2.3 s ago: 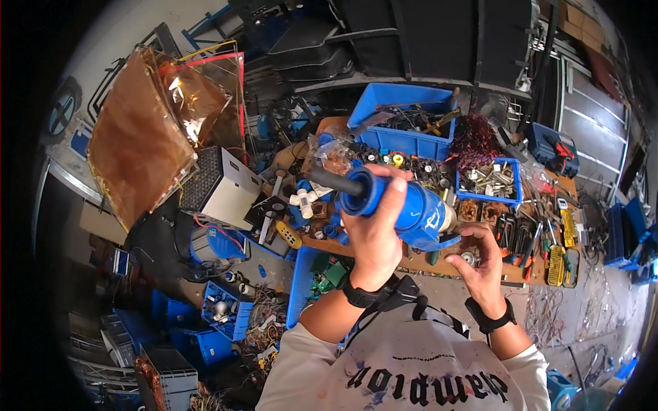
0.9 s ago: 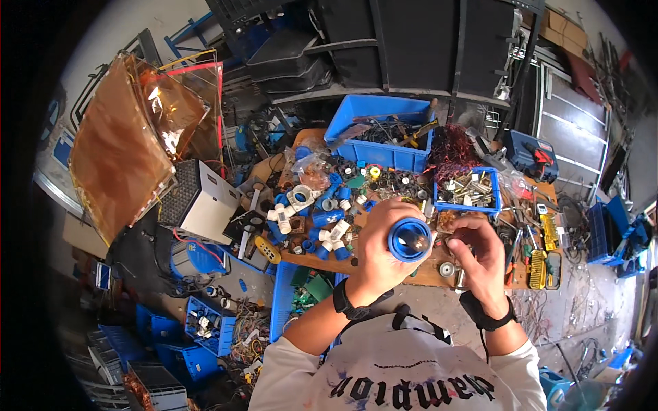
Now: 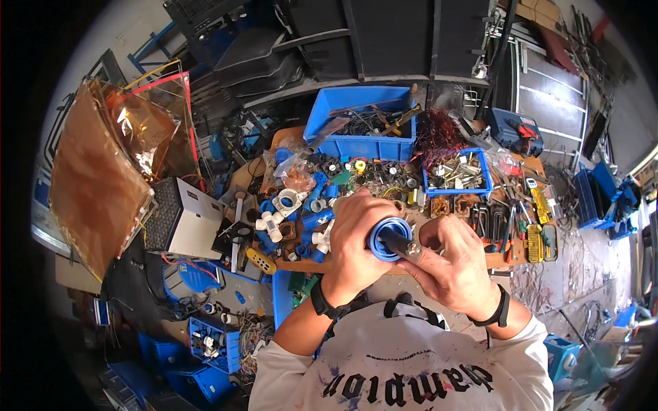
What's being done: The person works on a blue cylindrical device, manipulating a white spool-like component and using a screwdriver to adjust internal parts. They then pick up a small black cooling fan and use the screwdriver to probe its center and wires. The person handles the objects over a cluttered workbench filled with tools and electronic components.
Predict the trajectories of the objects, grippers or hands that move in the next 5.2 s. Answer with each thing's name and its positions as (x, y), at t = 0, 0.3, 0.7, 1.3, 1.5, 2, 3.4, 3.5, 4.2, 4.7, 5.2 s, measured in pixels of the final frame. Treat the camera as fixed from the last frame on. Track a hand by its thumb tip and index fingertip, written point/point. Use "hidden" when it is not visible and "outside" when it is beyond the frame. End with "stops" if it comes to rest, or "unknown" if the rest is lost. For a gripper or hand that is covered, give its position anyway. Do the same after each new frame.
blue industrial connector with cream plug, hinged lid and black cable stub: (387, 236) (371, 231) (346, 224) (323, 225) (322, 227) (318, 224) (308, 236) (308, 235) (301, 239) (298, 241) (288, 230)
left hand: (416, 240)/(396, 215) (391, 240)/(380, 213) (365, 235)/(357, 207) (355, 240)/(343, 207) (352, 247)/(344, 216) (348, 240)/(338, 213) (336, 240)/(322, 218) (336, 240)/(322, 216) (327, 244)/(316, 220) (328, 242)/(314, 224) (326, 242)/(311, 232)
right hand: (404, 269)/(407, 252) (386, 263)/(391, 250) (356, 254)/(353, 237) (327, 241)/(316, 208) (323, 242)/(319, 217) (315, 240)/(316, 215) (307, 247)/(316, 227) (304, 246)/(316, 226) (308, 270)/(289, 259) (303, 293)/(283, 275) (301, 297)/(280, 285)

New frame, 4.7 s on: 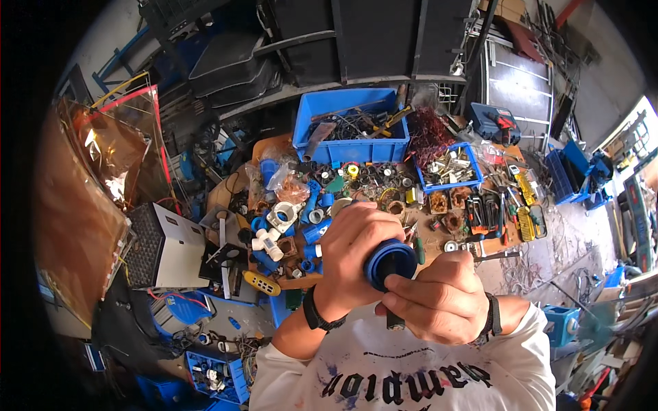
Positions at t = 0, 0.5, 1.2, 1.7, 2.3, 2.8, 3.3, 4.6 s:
blue industrial connector with cream plug, hinged lid and black cable stub: (383, 257) (372, 247) (362, 254) (347, 239) (365, 245) (378, 256) (380, 262) (369, 253)
left hand: (409, 252)/(399, 235) (408, 252)/(402, 244) (387, 240)/(378, 230) (374, 236)/(365, 222) (391, 245)/(381, 227) (398, 247)/(389, 229) (399, 251)/(393, 234) (385, 276)/(367, 245)
right hand: (398, 312)/(388, 298) (400, 317)/(392, 311) (443, 228)/(453, 203) (440, 250)/(440, 240) (410, 268)/(410, 256) (402, 273)/(400, 261) (401, 278)/(401, 266) (406, 249)/(385, 241)

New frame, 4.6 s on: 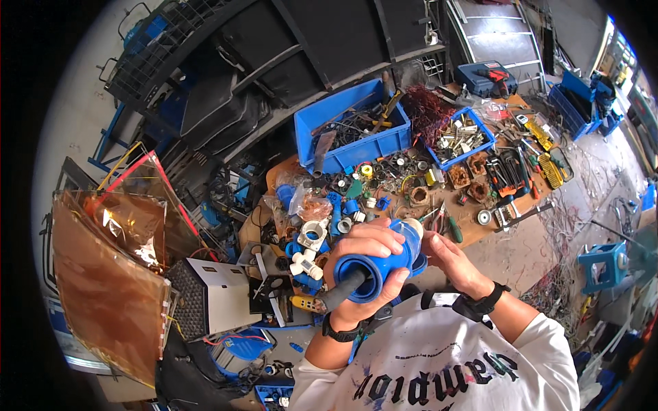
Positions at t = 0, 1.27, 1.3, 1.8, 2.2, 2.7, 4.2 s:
blue industrial connector with cream plug, hinged lid and black cable stub: (389, 257) (378, 248) (377, 246) (399, 229) (422, 239) (467, 237) (506, 207)
left hand: (412, 275)/(384, 250) (329, 247)/(332, 224) (329, 244)/(333, 222) (342, 218)/(359, 203) (403, 259)/(404, 210) (478, 269)/(491, 217) (497, 202)/(486, 189)
right hand: (434, 236)/(413, 234) (428, 284)/(423, 242) (427, 283)/(423, 240) (439, 248)/(439, 237) (458, 240)/(461, 245) (487, 218)/(494, 253) (527, 238)/(512, 242)

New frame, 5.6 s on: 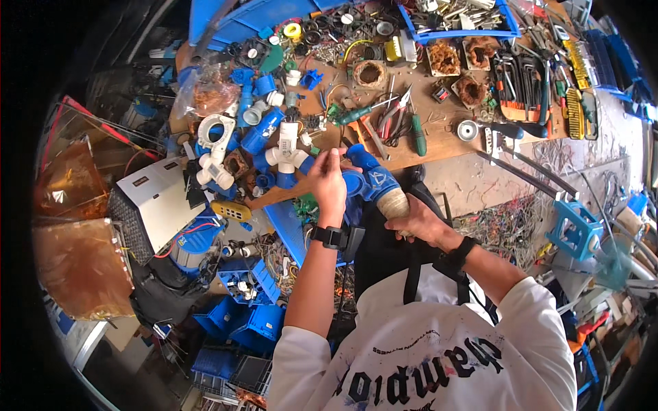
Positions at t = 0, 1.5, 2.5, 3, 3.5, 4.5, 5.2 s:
blue industrial connector with cream plug, hinged lid and black cable stub: (375, 183) (379, 176) (383, 179) (385, 168) (387, 174) (390, 168) (385, 185)
left hand: (333, 148)/(345, 150) (339, 140)/(337, 135) (344, 143)/(342, 139) (352, 129)/(349, 122) (389, 155)/(382, 141) (383, 182)/(392, 145) (370, 215)/(388, 160)
right hand: (386, 228)/(392, 207) (389, 216)/(392, 203) (396, 215)/(398, 202) (397, 209)/(396, 203) (403, 208)/(415, 189) (414, 202)/(417, 192) (409, 220)/(408, 214)

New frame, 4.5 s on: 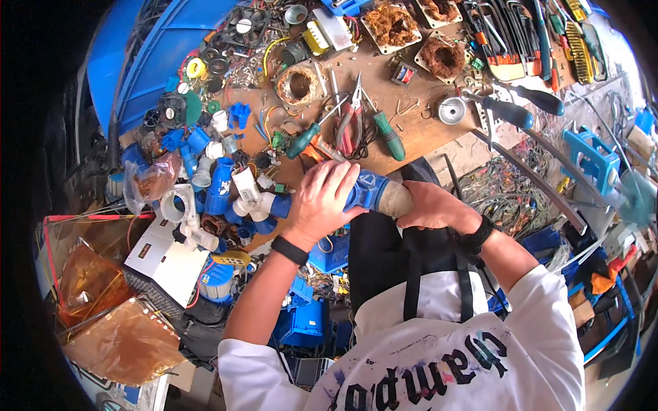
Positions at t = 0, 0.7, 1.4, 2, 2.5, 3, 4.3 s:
blue industrial connector with cream plug, hinged lid and black cable stub: (365, 190) (360, 225) (355, 235) (364, 244) (365, 249) (367, 247) (356, 242)
left hand: (361, 210)/(357, 167) (355, 257)/(353, 202) (367, 253)/(335, 214) (377, 262)/(349, 227) (375, 270)/(358, 243) (379, 275)/(365, 243) (365, 289)/(365, 266)
right hand: (403, 224)/(406, 202) (397, 264)/(397, 248) (383, 228)/(396, 193) (387, 196)/(394, 183) (387, 196)/(396, 170) (377, 193)/(379, 180) (380, 178)/(370, 180)

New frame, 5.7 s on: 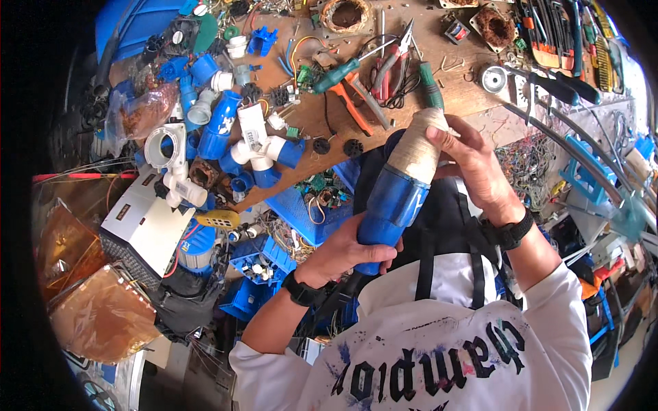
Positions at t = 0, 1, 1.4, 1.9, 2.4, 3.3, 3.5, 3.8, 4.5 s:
blue industrial connector with cream plug, hinged lid and black cable stub: (397, 196) (394, 186) (388, 205) (374, 352) hidden hidden hidden outside (164, 377)
left hand: (396, 253)/(400, 233) (367, 234)/(342, 211) (352, 261)/(327, 223) (305, 376)/(267, 312) outside outside outside outside (219, 395)/(186, 364)
right hand: (432, 128)/(427, 120) (450, 137)/(448, 134) (456, 153)/(441, 149) (581, 291)/(527, 269) unknown

